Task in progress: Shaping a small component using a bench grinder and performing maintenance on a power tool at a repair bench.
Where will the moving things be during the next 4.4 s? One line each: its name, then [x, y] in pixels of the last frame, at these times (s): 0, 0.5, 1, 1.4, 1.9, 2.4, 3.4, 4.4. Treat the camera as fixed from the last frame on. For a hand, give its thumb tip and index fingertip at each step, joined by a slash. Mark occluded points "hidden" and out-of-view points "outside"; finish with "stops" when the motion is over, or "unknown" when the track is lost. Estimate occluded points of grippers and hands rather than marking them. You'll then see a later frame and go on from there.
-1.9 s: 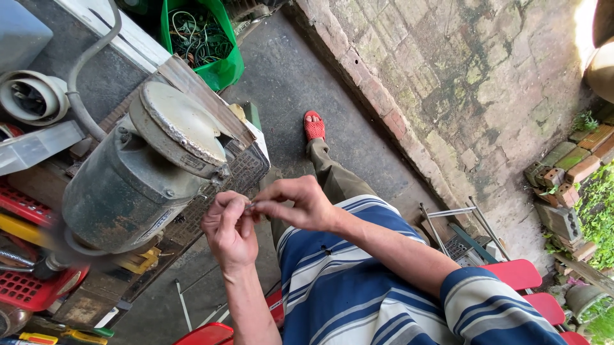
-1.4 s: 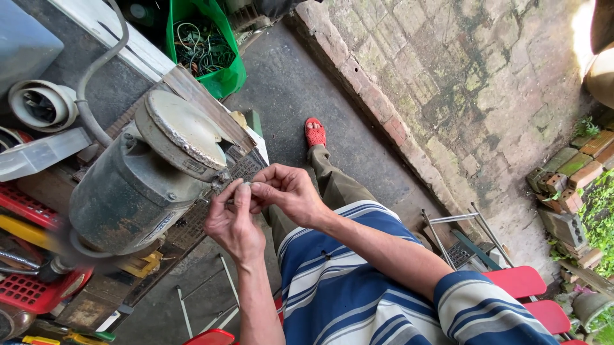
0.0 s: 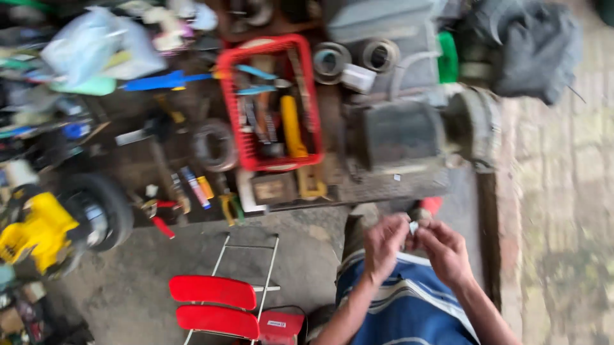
small square metal plate: [413, 227] hidden hidden hidden hidden outside [8, 263] [5, 265]
yellow and black cordless polisher: [53, 228] [53, 228] [53, 228] [53, 228] [37, 231] [40, 232] [36, 247] [33, 258]
left hand: [403, 220]/[406, 218] [292, 285]/[298, 285] [127, 314]/[139, 315] [37, 271]/[36, 266] [3, 258]/[5, 254] outside [5, 264]/[5, 259] [7, 263]/outside
right hand: [419, 233]/[417, 226] [300, 287]/[292, 282] [160, 317]/[161, 309] [80, 260]/[81, 255] [15, 259]/[15, 238] [33, 263]/[31, 248] [37, 276]/[40, 257] [4, 268]/[12, 264]

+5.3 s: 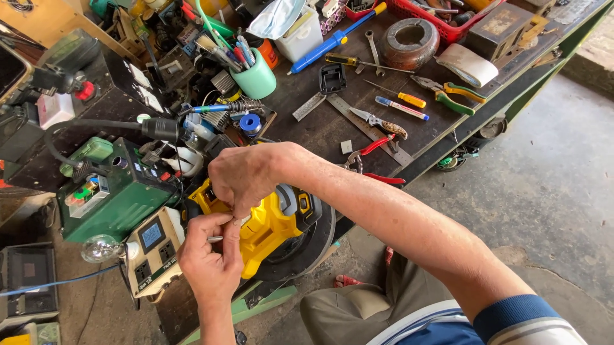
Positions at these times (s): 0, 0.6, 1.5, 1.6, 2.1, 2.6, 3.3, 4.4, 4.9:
small square metal plate: [215, 239] [212, 242] [212, 241] [208, 240] [190, 236] [214, 235] [232, 224] [241, 224] [240, 224]
left hand: [239, 221]/[230, 218] [238, 223]/[232, 215] [238, 223]/[233, 211] [228, 230]/[225, 210] [196, 238]/[193, 207] [212, 238]/[191, 205] [232, 226]/[233, 219] [241, 224]/[239, 220] [242, 226]/[239, 221]
right hand: [238, 217]/[251, 200] [240, 217]/[252, 206] [244, 214]/[252, 197] [246, 214]/[253, 196] [246, 219]/[260, 198] [248, 217]/[256, 211] [251, 218]/[263, 201] [247, 216]/[242, 215] [246, 217]/[239, 216]

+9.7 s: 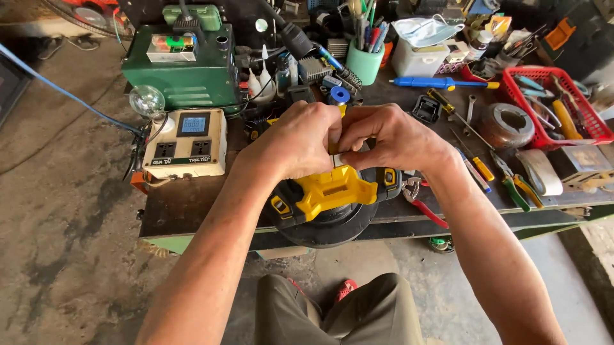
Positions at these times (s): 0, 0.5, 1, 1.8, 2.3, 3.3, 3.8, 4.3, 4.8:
small square metal plate: [339, 160] [345, 156] [464, 246] outside outside outside outside outside outside
small square metal plate: [331, 162] [334, 159] [391, 255] hidden hidden hidden hidden hidden hidden
left hand: [325, 160]/[337, 149] [331, 166]/[339, 154] [393, 264]/[389, 250] outside outside outside outside outside outside
right hand: [341, 161]/[338, 156] [345, 153]/[342, 149] [457, 243]/[465, 248] outside outside outside outside outside outside

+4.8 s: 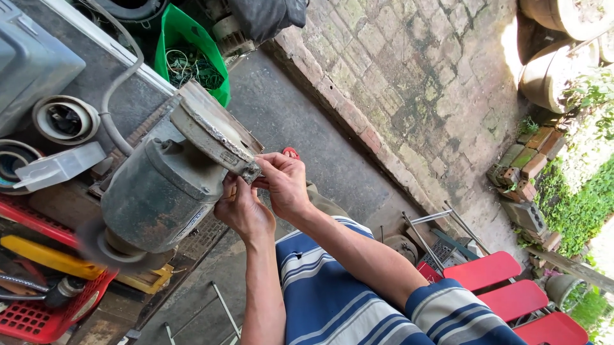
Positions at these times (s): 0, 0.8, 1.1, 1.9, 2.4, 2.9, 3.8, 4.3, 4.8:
left hand: [248, 172]/[244, 162] [248, 172]/[244, 169] [248, 172]/[245, 164] [253, 165]/[249, 161] [248, 172]/[247, 176] [251, 169]/[247, 165] [256, 160]/[250, 155] [247, 168]/[246, 162] [247, 172]/[244, 173]

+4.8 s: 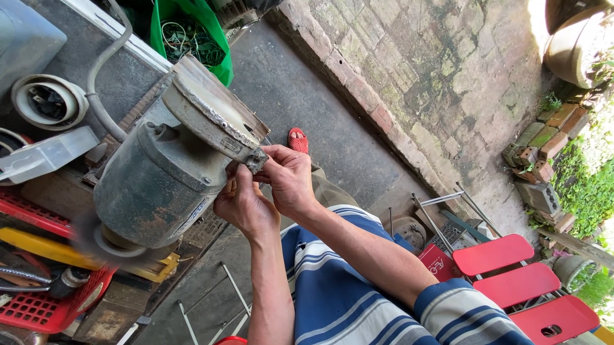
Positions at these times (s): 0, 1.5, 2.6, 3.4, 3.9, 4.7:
small square metal plate: hidden hidden hidden [290, 185] [306, 211] [268, 149]
left hand: [251, 160]/[248, 162] [257, 151]/[250, 146] [251, 159]/[247, 155] [292, 189]/[286, 181] [299, 212]/[304, 207] [272, 153]/[280, 159]
right hand: [251, 154]/[250, 151] [258, 143]/[259, 141] [254, 151]/[253, 149] [290, 183]/[287, 180] [305, 209]/[299, 212] [273, 152]/[271, 151]

